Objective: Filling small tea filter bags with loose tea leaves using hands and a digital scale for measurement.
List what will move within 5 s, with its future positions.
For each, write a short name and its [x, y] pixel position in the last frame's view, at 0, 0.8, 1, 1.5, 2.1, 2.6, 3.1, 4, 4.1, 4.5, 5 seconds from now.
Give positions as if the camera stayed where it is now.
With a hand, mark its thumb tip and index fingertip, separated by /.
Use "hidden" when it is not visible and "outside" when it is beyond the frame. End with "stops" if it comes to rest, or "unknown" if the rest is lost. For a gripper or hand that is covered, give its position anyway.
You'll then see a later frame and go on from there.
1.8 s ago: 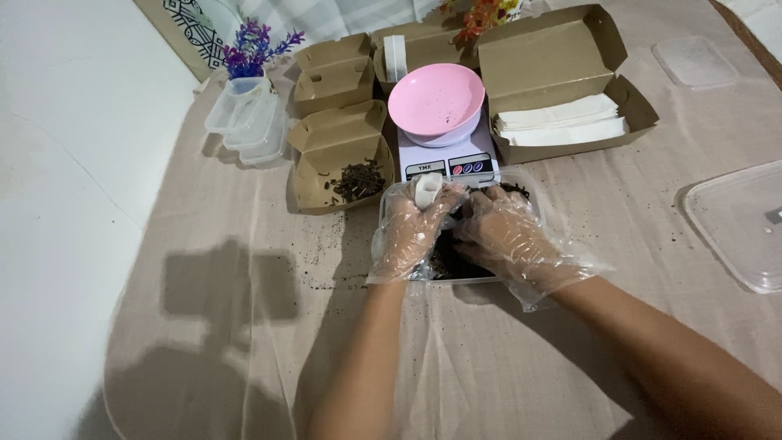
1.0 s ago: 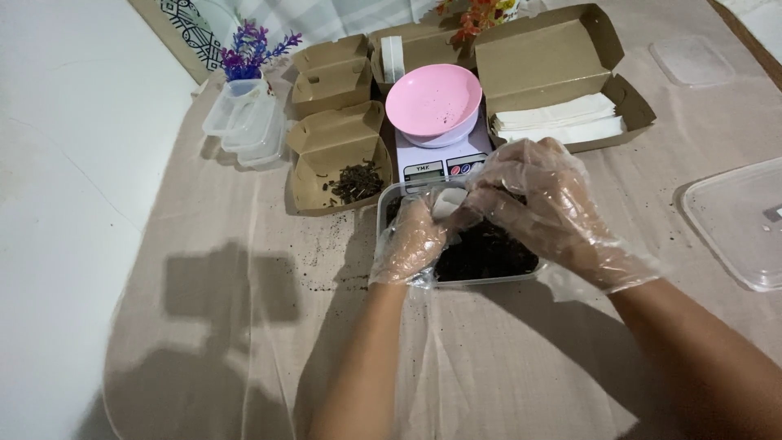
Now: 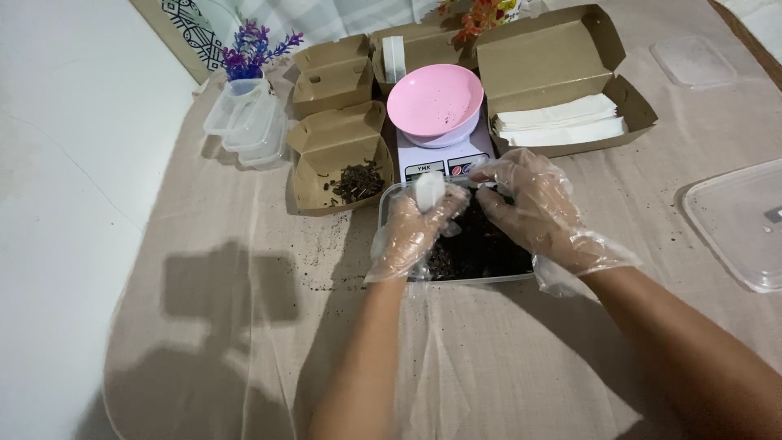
white tea filter bag: [429, 192] [421, 189] [422, 189] [424, 189] [449, 204] [449, 208] [451, 206] [466, 186] [458, 182] [447, 177] [460, 186]
left hand: [457, 204]/[444, 207] [450, 194]/[442, 193] [448, 197]/[440, 194] [452, 200]/[436, 196] [464, 219]/[458, 212] [454, 228]/[446, 221] [481, 225]/[464, 214] [470, 215]/[470, 197] [466, 210]/[465, 194] [466, 204]/[463, 185] [468, 218]/[470, 200]
right hand: [485, 193]/[477, 179] [465, 246]/[480, 230] [464, 239]/[469, 223] [464, 238]/[469, 230] [463, 194]/[473, 178] [462, 198]/[467, 187] [470, 192]/[469, 181] [479, 179]/[494, 170] [480, 176]/[490, 168] [474, 200]/[476, 189] [461, 192]/[475, 180]

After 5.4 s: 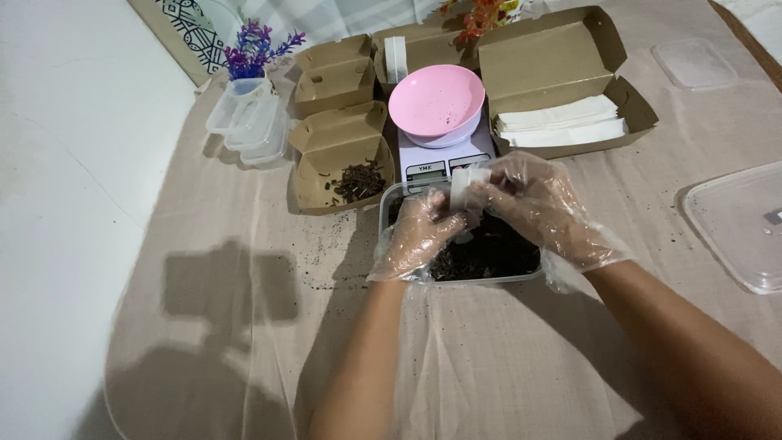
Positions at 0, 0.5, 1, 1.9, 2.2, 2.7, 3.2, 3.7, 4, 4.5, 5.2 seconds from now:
white tea filter bag: [468, 189] [486, 140] [480, 79] [473, 92] [473, 92] [471, 95] [471, 86] [441, 150] [445, 189] [440, 198] [404, 176]
left hand: [470, 219]/[472, 200] [471, 205]/[459, 180] [467, 207]/[462, 188] [443, 190]/[450, 183] [451, 191]/[449, 185] [446, 193]/[445, 185] [447, 193]/[449, 190] [464, 204]/[439, 164] [476, 221]/[461, 195] [466, 217]/[463, 204] [436, 178]/[430, 194]
right hand: [472, 190]/[479, 172] [487, 137]/[504, 151] [493, 82]/[490, 86] [457, 157]/[467, 176] [480, 128]/[485, 135] [492, 83]/[494, 89] [481, 78]/[490, 83] [452, 133]/[461, 124] [454, 162]/[456, 156] [445, 178]/[442, 170] [447, 250]/[442, 223]

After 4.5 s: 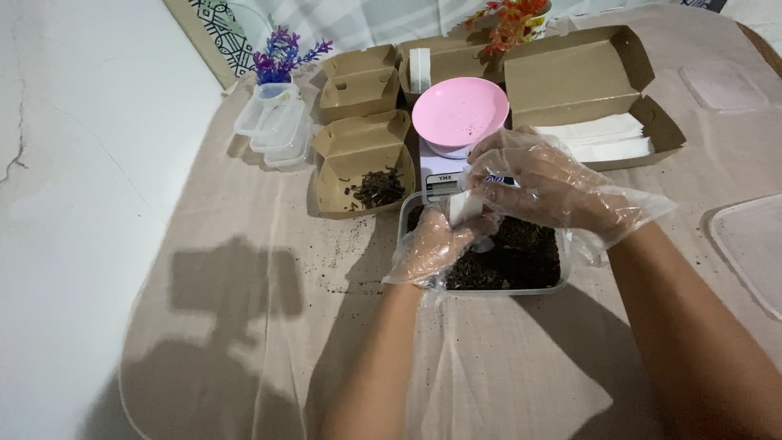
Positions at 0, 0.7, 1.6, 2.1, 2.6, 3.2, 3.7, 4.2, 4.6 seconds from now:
white tea filter bag: [466, 208] [431, 185] [456, 176] [453, 177] [453, 179] [461, 190] [459, 189] [462, 194] [463, 195]
left hand: [489, 228]/[487, 215] [462, 188]/[454, 204] [477, 183]/[469, 194] [478, 184]/[471, 197] [478, 184]/[470, 191] [483, 210]/[470, 205] [497, 212]/[483, 211] [501, 216]/[483, 214] [503, 218]/[485, 217]
right hand: [472, 189]/[468, 180] [469, 260]/[464, 233] [470, 239]/[472, 218] [472, 261]/[480, 245] [476, 241]/[494, 242] [507, 199]/[510, 192] [472, 165]/[482, 151] [473, 172]/[478, 163] [472, 167]/[481, 159]

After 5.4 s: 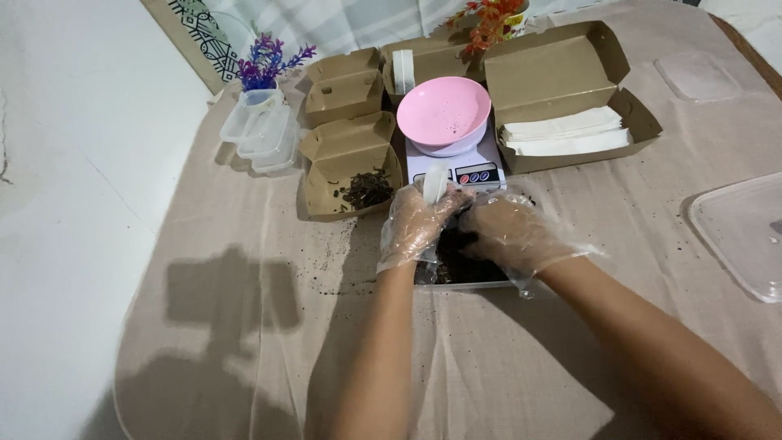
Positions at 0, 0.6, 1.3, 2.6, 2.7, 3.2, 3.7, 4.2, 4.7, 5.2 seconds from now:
white tea filter bag: [435, 186] [438, 176] [446, 187] [451, 192] [452, 192] [437, 186] [437, 186] [438, 186] [440, 187] [457, 200]
left hand: [469, 195]/[453, 197] [472, 185]/[457, 189] [475, 209]/[464, 203] [493, 217]/[479, 209] [486, 219]/[476, 207] [467, 197]/[452, 201] [467, 198]/[452, 202] [473, 195]/[455, 198] [465, 199]/[454, 203] [502, 221]/[488, 220]
right hand: [459, 252]/[471, 239] [456, 237]/[463, 227] [473, 191]/[480, 186] [461, 165]/[467, 162] [469, 165]/[473, 163] [483, 238]/[488, 229] [469, 246]/[483, 235] [466, 239]/[480, 242] [481, 217]/[493, 223] [458, 173]/[463, 169]

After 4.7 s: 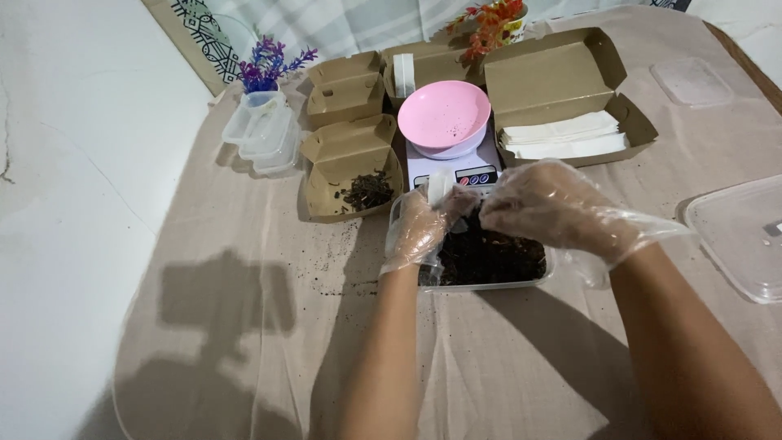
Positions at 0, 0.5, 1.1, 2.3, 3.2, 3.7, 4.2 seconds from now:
white tea filter bag: [440, 188] [457, 201] [458, 201] [466, 190] [470, 205] [445, 191] [431, 186]
left hand: [465, 200]/[454, 204] [501, 222]/[488, 220] [477, 232]/[457, 227] [505, 224]/[500, 207] [511, 241]/[500, 225] [480, 199]/[472, 196] [464, 183]/[457, 188]
right hand: [481, 218]/[493, 224] [458, 174]/[463, 171] [461, 168]/[468, 161] [483, 187]/[478, 182] [476, 190]/[474, 181] [492, 227]/[494, 222] [470, 253]/[474, 241]

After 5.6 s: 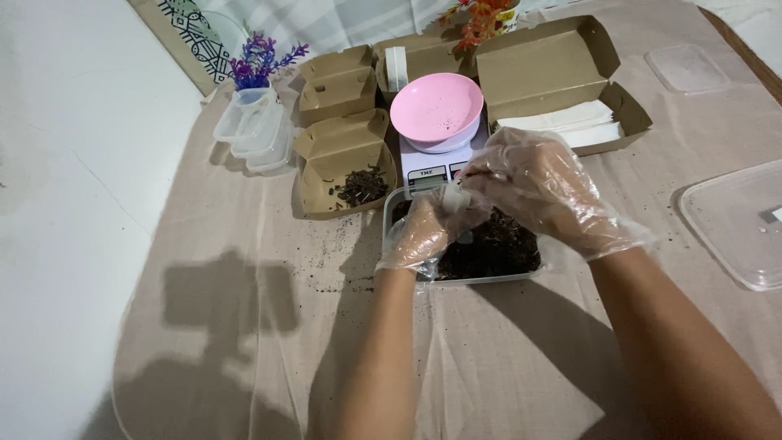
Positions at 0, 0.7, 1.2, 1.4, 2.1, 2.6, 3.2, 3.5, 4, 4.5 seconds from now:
white tea filter bag: [455, 198] [455, 199] [457, 195] [455, 199] [457, 180] [449, 187] [434, 181] stops
left hand: [465, 193]/[471, 189] [493, 216]/[484, 216] [495, 215]/[483, 208] [489, 221]/[473, 213] [484, 220]/[486, 194] [480, 222]/[480, 198] [462, 200]/[455, 200] [466, 196]/[461, 194] [463, 198]/[454, 199] [453, 204]/[445, 210]
right hand: [461, 181]/[464, 170] [469, 191]/[468, 173] [469, 171]/[479, 150] [465, 187]/[471, 175] [473, 174]/[474, 179] [472, 181]/[470, 182] [469, 241]/[484, 229] [458, 250]/[478, 220] [467, 236]/[479, 229] [479, 205]/[487, 197]

